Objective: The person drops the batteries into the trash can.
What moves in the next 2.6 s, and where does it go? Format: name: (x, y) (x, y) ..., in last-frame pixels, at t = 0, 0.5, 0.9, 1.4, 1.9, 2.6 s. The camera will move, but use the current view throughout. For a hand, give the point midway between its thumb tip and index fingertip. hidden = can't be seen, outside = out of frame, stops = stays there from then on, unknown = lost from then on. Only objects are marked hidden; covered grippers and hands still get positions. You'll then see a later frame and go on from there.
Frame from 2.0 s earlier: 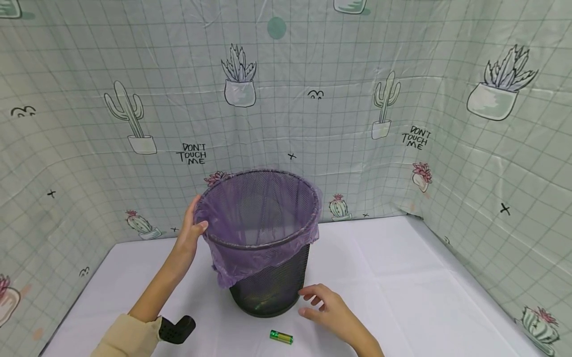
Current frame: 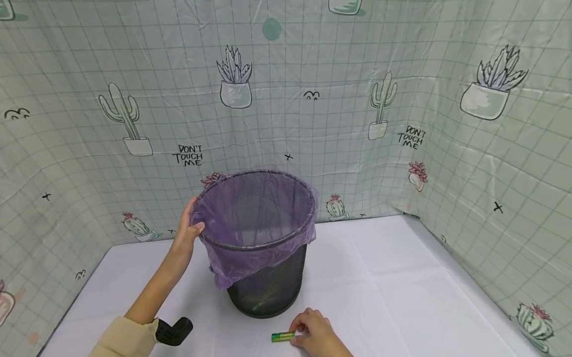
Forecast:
pair of green and yellow batteries: (283, 337) (286, 317) (292, 288) (296, 252) (276, 231) hidden
right hand: (292, 334) (296, 315) (302, 290) (308, 258) (289, 238) (288, 237)

